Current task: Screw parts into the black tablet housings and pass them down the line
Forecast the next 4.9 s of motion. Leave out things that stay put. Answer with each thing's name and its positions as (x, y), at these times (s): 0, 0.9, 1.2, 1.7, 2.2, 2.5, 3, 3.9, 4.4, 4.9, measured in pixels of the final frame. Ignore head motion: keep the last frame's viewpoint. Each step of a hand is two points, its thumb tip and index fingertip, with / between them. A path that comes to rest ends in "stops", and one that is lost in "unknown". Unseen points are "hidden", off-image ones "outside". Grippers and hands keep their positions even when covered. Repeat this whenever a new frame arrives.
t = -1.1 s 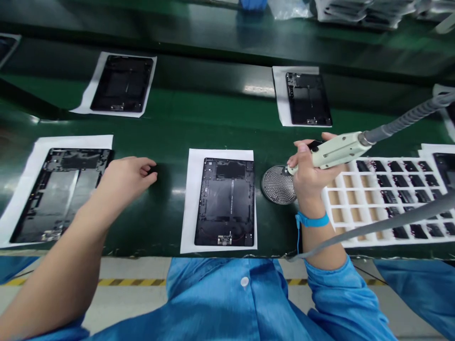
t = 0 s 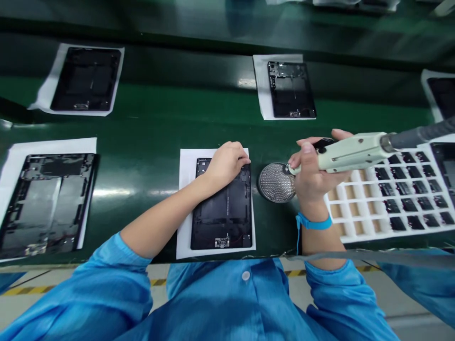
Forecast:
pale green electric screwdriver: (348, 153) (304, 134) (307, 133) (292, 134) (294, 135) (298, 136) (298, 137) (296, 140) (292, 138) (288, 138)
left hand: (247, 159)/(247, 164) (251, 168)/(252, 166) (249, 171)/(246, 171) (249, 159)/(251, 164) (248, 161)/(254, 163) (252, 170)/(254, 171) (254, 173)/(252, 171) (254, 173)/(252, 170) (250, 161)/(250, 165) (250, 161)/(249, 164)
right hand: (306, 146)/(330, 135) (265, 133)/(286, 115) (267, 132)/(286, 117) (258, 135)/(276, 119) (260, 134)/(276, 116) (263, 133)/(281, 116) (262, 135)/(283, 120) (263, 137)/(282, 122) (260, 135)/(279, 123) (257, 136)/(278, 123)

